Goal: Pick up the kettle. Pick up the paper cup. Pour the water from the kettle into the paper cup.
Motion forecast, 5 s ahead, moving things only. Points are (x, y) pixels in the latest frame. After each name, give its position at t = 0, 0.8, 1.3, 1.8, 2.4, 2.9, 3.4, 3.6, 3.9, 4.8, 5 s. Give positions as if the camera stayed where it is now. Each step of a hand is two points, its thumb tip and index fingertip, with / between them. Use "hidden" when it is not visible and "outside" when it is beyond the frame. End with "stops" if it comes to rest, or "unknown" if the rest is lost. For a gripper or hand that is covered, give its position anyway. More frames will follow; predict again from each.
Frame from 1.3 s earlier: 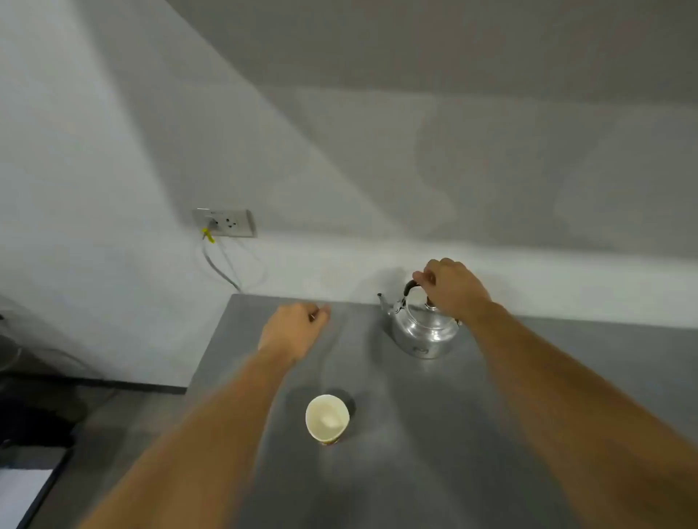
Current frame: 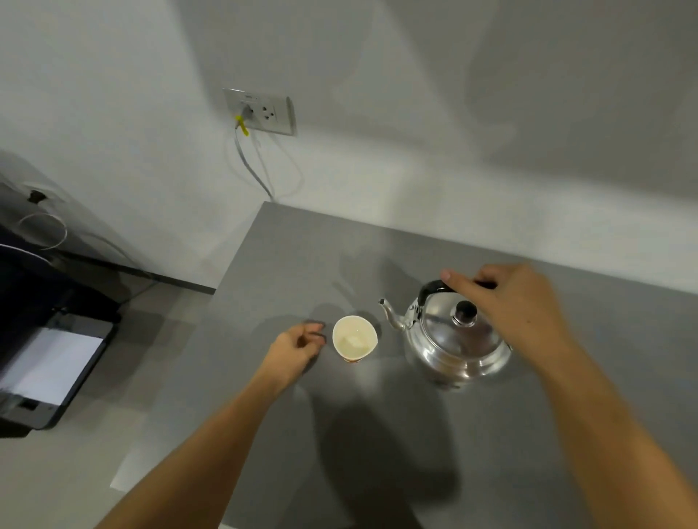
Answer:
silver metal kettle with black handle: (457, 339) (439, 360) (439, 357) (445, 352) (448, 351) (449, 352) (449, 348) (449, 347) (448, 347) (446, 357) (446, 355)
left hand: (316, 346)/(319, 334) (364, 365)/(351, 327) stops
right hand: (444, 273)/(481, 307) (383, 302)/(432, 323) (369, 298)/(415, 314) (367, 299)/(410, 309) (369, 300)/(406, 309) (365, 298)/(401, 309) (363, 297)/(397, 307) (365, 296)/(396, 307) (364, 294)/(395, 304) (379, 302)/(426, 319) (401, 309)/(455, 328)

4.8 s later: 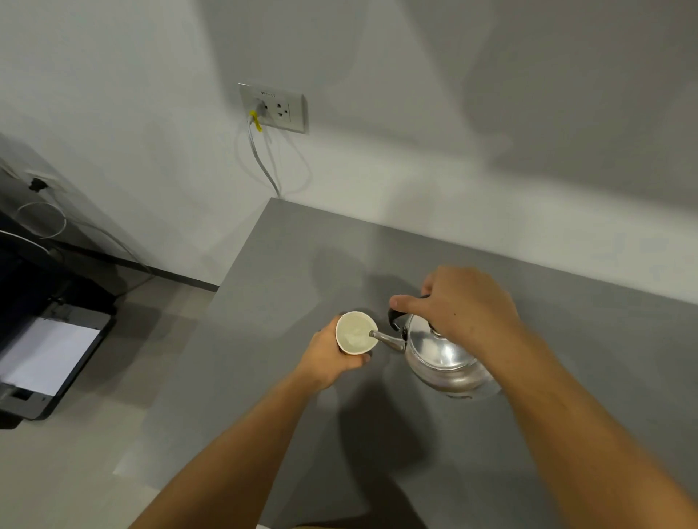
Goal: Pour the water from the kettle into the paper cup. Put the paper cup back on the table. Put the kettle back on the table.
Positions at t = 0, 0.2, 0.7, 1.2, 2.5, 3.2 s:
silver metal kettle with black handle: (455, 351) (455, 349) (452, 357) (463, 381) (504, 282) (488, 267)
left hand: (370, 358)/(359, 323) (369, 360)/(359, 324) (369, 362)/(360, 325) (352, 378)/(345, 342) (457, 329)/(440, 346) (453, 300)/(437, 317)
right hand: (390, 297)/(435, 314) (411, 304)/(463, 324) (439, 316)/(462, 341) (475, 326)/(505, 373) (507, 228)/(526, 260) (496, 211)/(506, 241)

